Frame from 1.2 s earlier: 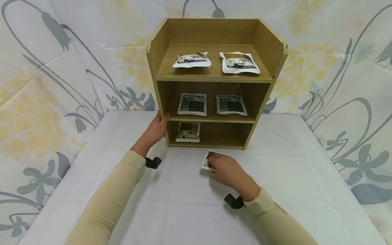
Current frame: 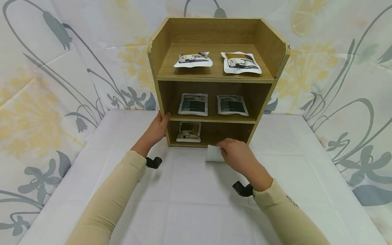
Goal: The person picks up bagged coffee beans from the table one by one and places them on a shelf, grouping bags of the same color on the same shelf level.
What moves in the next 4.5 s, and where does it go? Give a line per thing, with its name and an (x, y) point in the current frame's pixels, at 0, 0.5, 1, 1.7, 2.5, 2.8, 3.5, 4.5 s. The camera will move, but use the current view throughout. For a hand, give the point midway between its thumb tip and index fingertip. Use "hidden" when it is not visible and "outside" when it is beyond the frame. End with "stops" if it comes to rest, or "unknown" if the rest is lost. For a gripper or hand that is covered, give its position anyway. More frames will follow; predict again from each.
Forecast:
white and brown coffee bag: (215, 153) (216, 142) (218, 135) (217, 139) (221, 136) stops
right hand: (221, 148) (224, 137) (226, 132) (222, 143) (222, 145) (223, 144) stops

